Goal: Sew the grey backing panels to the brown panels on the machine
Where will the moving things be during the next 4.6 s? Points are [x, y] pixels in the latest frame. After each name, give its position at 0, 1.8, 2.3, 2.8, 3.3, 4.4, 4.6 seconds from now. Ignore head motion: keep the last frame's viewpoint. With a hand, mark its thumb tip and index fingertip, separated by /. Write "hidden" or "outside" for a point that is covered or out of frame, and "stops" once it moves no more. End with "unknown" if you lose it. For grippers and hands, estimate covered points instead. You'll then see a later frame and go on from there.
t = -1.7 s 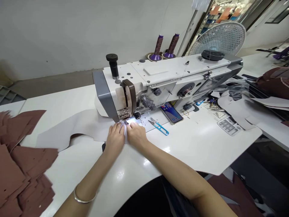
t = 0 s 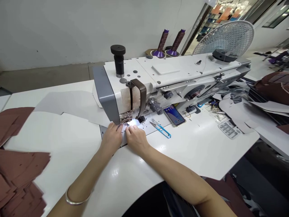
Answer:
grey-backed brown panel: [79, 107] [56, 128] [56, 127] [56, 129] [61, 129] [64, 129] [65, 129]
left hand: [120, 130]/[123, 125] [111, 121]/[117, 119] unknown

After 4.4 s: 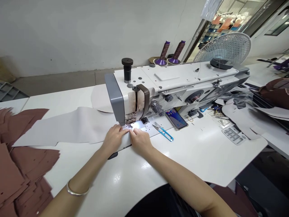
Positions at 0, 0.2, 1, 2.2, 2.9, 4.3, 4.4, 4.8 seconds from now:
grey-backed brown panel: [75, 128] [75, 128] [74, 127] [127, 164] [129, 172] [129, 169] [128, 168] [127, 165]

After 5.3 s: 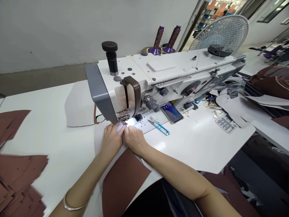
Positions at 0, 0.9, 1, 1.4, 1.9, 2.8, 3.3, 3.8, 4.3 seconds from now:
grey-backed brown panel: [120, 161] [117, 155] [121, 163] [123, 165] [122, 161] [114, 141] [111, 133] [110, 132] [108, 128]
left hand: [120, 132]/[124, 127] [135, 180]/[137, 183] [136, 205]/[136, 211] [119, 136]/[122, 130] [119, 136]/[123, 130] [121, 136]/[125, 130] [119, 134]/[125, 128] stops

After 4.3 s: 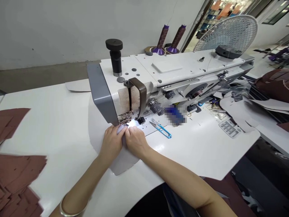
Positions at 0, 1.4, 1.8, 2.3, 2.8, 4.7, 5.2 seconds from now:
grey-backed brown panel: [108, 130] [103, 124] [101, 121] [99, 118] [99, 116] hidden [96, 99]
right hand: [129, 134]/[127, 134] [129, 134]/[127, 135] [129, 134]/[127, 135] [128, 133]/[127, 135] [129, 133]/[127, 135] [126, 135]/[125, 136] [124, 138]/[123, 140]

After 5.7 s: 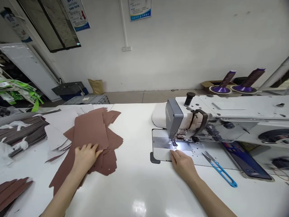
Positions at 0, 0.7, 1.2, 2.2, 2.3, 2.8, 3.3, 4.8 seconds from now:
grey-backed brown panel: [86, 142] [127, 149] [138, 156] [135, 149] [139, 149] [155, 148] [155, 148] [140, 144]
left hand: [100, 149]/[98, 146] [133, 170]/[132, 169] [161, 215]/[167, 211] [169, 150]/[178, 148] [169, 150]/[180, 148] [169, 150]/[176, 147] [170, 152]/[176, 147] [171, 150]/[175, 146]
right hand: [172, 153]/[170, 154] [156, 168]/[154, 177] [161, 159]/[161, 164] [181, 155]/[180, 157] [180, 155]/[180, 156] [178, 155]/[176, 153] [179, 157]/[176, 154] [176, 154]/[173, 151]

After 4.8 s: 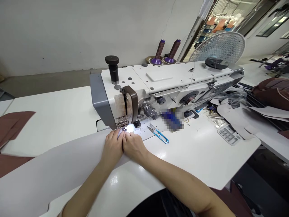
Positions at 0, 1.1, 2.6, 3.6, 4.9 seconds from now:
grey-backed brown panel: [59, 169] [58, 154] [76, 115] [76, 112] [59, 132]
left hand: [120, 139]/[125, 133] [120, 139]/[121, 132] [120, 143]/[124, 135] [118, 136]/[121, 130] [111, 140]/[117, 137]

